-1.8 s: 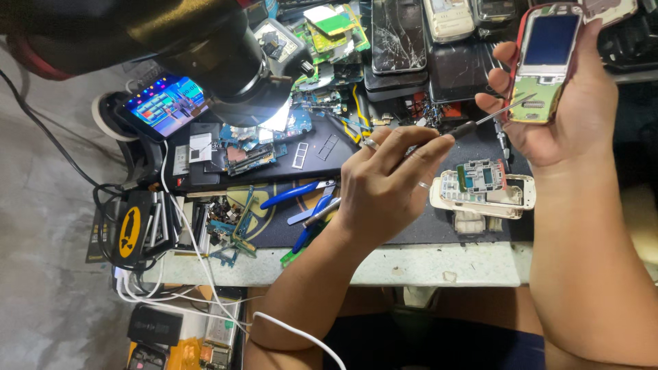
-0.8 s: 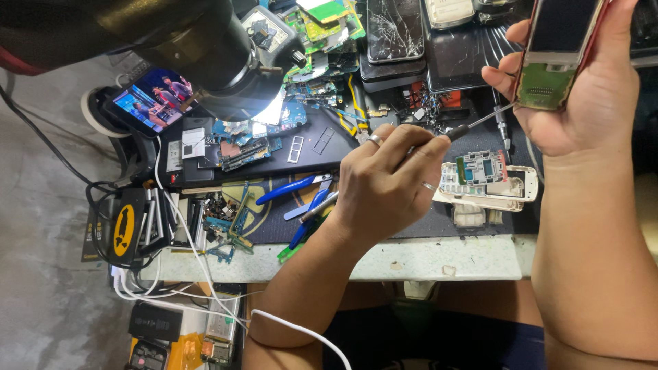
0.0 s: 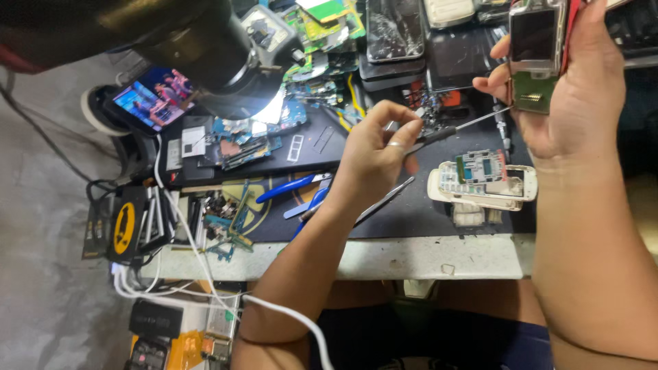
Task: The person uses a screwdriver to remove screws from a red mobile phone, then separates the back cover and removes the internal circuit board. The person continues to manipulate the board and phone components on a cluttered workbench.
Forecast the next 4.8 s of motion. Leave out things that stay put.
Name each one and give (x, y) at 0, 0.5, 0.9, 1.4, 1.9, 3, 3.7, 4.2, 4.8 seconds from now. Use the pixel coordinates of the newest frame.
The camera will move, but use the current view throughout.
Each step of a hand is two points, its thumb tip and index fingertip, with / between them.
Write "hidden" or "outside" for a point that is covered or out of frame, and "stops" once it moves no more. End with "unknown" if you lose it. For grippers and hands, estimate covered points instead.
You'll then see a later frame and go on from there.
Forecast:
black-handled screwdriver: (442, 135) (461, 142) (455, 133) (453, 127) (467, 141) (457, 132) (450, 129) stops
red phone back housing: (542, 53) (541, 58) (548, 58) (556, 55) (548, 60) (549, 61) (541, 62) stops
green phone circuit board: (535, 77) (536, 81) (543, 81) (552, 78) (545, 83) (547, 84) (537, 86) stops
small metal-framed phone screen: (535, 36) (538, 38) (548, 33) (554, 30) (546, 39) (548, 39) (537, 41) (542, 41) (542, 38)
left hand: (432, 127)/(425, 122) (452, 163)/(451, 152) (437, 146)/(438, 136) (433, 147)/(436, 136) (448, 164)/(457, 149) (440, 143)/(443, 132) (439, 146)/(426, 126) (441, 141)/(441, 119) (439, 142)/(435, 120)
right hand: (618, 35)/(543, 44) (590, 33)/(547, 35) (594, 33)/(545, 45) (595, 28)/(559, 42) (591, 21)/(544, 47) (591, 22)/(544, 51) (582, 20)/(540, 44) (583, 23)/(539, 42) (588, 19)/(541, 45)

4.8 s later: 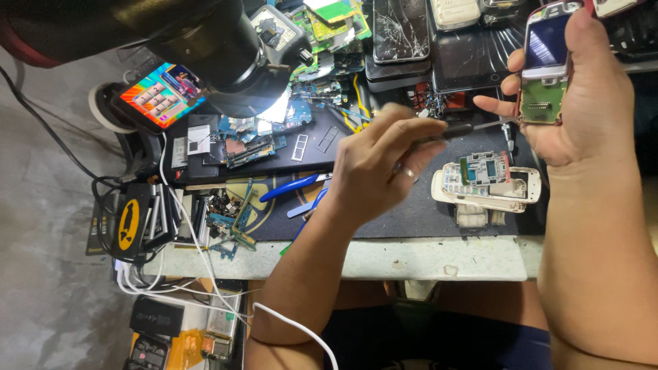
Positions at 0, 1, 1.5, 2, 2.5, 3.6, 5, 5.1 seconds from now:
black-handled screwdriver: (456, 132) (443, 167) (498, 208) (499, 207) (503, 206) (451, 125) (479, 145) (482, 152)
red phone back housing: (547, 64) (529, 72) (495, 84) (497, 88) (503, 82) (550, 61) (537, 70) (533, 72)
green phone circuit board: (543, 87) (525, 95) (492, 106) (495, 109) (499, 105) (541, 83) (533, 95) (531, 97)
small metal-framed phone screen: (547, 43) (526, 51) (488, 66) (491, 69) (497, 63) (551, 37) (529, 53) (523, 57)
left hand: (443, 145)/(439, 122) (471, 160)/(442, 144) (461, 159)/(469, 152) (472, 148)/(470, 141) (457, 157)/(467, 138) (468, 163)/(419, 124) (464, 165)/(469, 150) (459, 174)/(469, 160)
right hand: (593, 25)/(546, 50) (571, 31)/(521, 55) (523, 47)/(494, 63) (529, 46)/(492, 70) (535, 47)/(495, 72) (611, 24)/(544, 54) (582, 29)/(530, 46) (574, 35)/(529, 42)

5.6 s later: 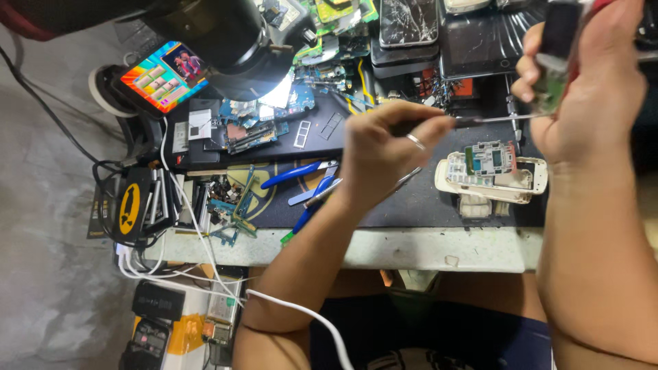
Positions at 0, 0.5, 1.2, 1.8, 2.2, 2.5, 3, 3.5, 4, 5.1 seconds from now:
black-handled screwdriver: (461, 122) (500, 145) (462, 127) (499, 154) (479, 131) (488, 132) (480, 133) (487, 133) (482, 133) (514, 199)
red phone back housing: (568, 53) (592, 60) (552, 58) (563, 63) (566, 58) (565, 58) (561, 60) (565, 60) (570, 61) (530, 66)
green phone circuit board: (552, 79) (579, 81) (543, 84) (555, 87) (557, 82) (553, 82) (549, 86) (554, 83) (558, 84) (521, 92)
small metal-framed phone screen: (559, 30) (586, 32) (545, 38) (558, 39) (563, 34) (560, 34) (557, 36) (563, 36) (568, 35) (527, 45)
left hand: (448, 127)/(444, 117) (468, 160)/(490, 151) (448, 131)/(436, 118) (476, 181)/(488, 170) (469, 145)/(466, 122) (478, 157)/(473, 135) (468, 153)/(466, 108) (460, 150)/(469, 124) (470, 149)/(458, 123) (480, 166)/(458, 148)
right hand: (612, 45)/(567, 33) (630, 37)/(575, 65) (602, 40)/(560, 45) (623, 27)/(555, 53) (628, 32)/(558, 48) (624, 35)/(554, 48) (618, 35)/(549, 52) (623, 32)/(554, 51) (631, 28)/(560, 53) (594, 26)/(525, 50)

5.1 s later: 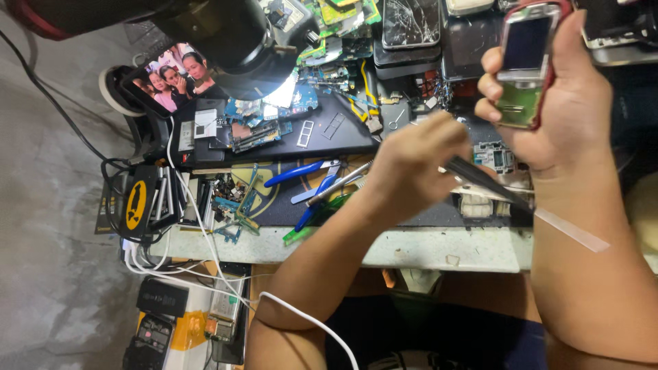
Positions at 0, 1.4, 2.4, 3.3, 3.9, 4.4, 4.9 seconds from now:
black-handled screwdriver: (514, 198) (543, 227) (531, 192) (471, 214) (456, 229) (406, 167) (399, 139)
red phone back housing: (531, 65) (547, 55) (486, 90) (490, 95) (505, 93) (531, 82) (546, 101)
green phone circuit board: (521, 91) (535, 78) (496, 112) (494, 120) (490, 134) (427, 93) (416, 87)
small metal-framed phone screen: (526, 44) (546, 28) (477, 93) (476, 123) (469, 131) (408, 95) (395, 88)
left hand: (480, 165)/(458, 148) (489, 173)/(481, 169) (475, 132)/(452, 136) (457, 127)/(430, 142) (456, 136)/(416, 148) (390, 96)/(362, 122) (378, 90)/(354, 118)
right hand: (594, 24)/(525, 49) (609, 16)/(534, 47) (504, 65)/(459, 58) (518, 56)/(466, 81) (542, 37)/(481, 62) (581, 18)/(503, 51) (553, 66)/(524, 79)

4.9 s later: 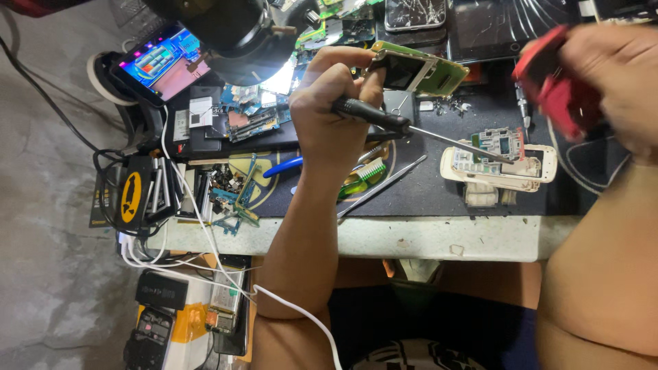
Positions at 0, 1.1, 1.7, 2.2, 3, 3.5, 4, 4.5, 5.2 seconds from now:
black-handled screwdriver: (403, 125) (421, 87) (437, 95) (448, 99) (436, 121) (536, 154) (482, 104) (437, 75) (470, 90)
red phone back housing: (558, 84) (497, 146) stops
green phone circuit board: (422, 70) (461, 100) (460, 104) (467, 115) (483, 73) (508, 49) (464, 47) (447, 58) (474, 72)
small metal-framed phone screen: (399, 71) (430, 92) (429, 90) (441, 103) (442, 89) (504, 127) (510, 127) stops
left hand: (381, 74)/(356, 103) (411, 97)/(397, 99) (414, 94)/(389, 110) (421, 107)/(407, 108) (421, 90)/(397, 115) (491, 133)/(476, 120) (468, 103)/(459, 105) (442, 96)/(442, 95) (460, 111)/(463, 96)
right hand: (566, 48)/(535, 61) (499, 89)/(488, 89) (498, 107)/(490, 104) (485, 120)/(474, 86) (505, 87)/(501, 58) (533, 58)/(527, 37) (488, 70)/(495, 45) (490, 60)/(496, 48) (483, 71)/(497, 50)

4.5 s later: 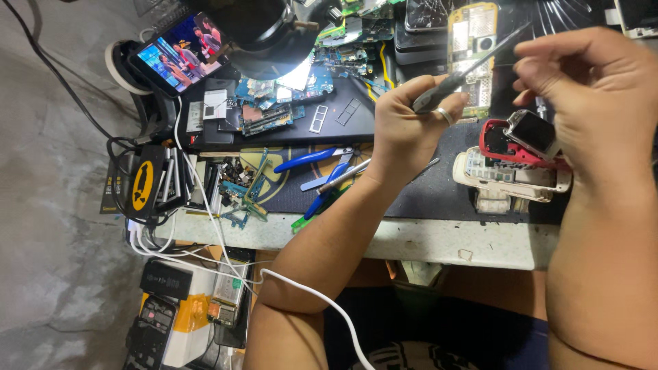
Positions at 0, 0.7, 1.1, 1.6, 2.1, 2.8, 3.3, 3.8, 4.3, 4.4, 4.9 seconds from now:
black-handled screwdriver: (461, 77) (493, 93) (511, 114) (454, 76) (438, 58) (510, 81) (411, 130) (390, 180) (395, 178) (394, 177) (408, 174)
green phone circuit board: (472, 60) (499, 75) (501, 72) (497, 82) (504, 85) (555, 76) (557, 108) (548, 110) (551, 105) (557, 95) (553, 89)
left hand: (465, 98)/(464, 97) (481, 114)/(485, 99) (484, 123)/(489, 97) (482, 116)/(485, 108) (482, 113)/(460, 120) (500, 122)/(498, 117) (389, 162)/(360, 160) (368, 198)/(359, 179) (387, 196)/(385, 200) (389, 197)/(388, 199) (401, 190)/(409, 179)
right hand: (517, 64)/(524, 52) (509, 74)/(525, 54) (512, 68)/(527, 50) (548, 45)/(546, 22) (550, 47)/(545, 33) (600, 39)/(548, 61) (538, 97)/(530, 107) (553, 74)/(522, 89) (582, 57)/(533, 70) (587, 56)/(535, 67) (625, 25)/(553, 42)

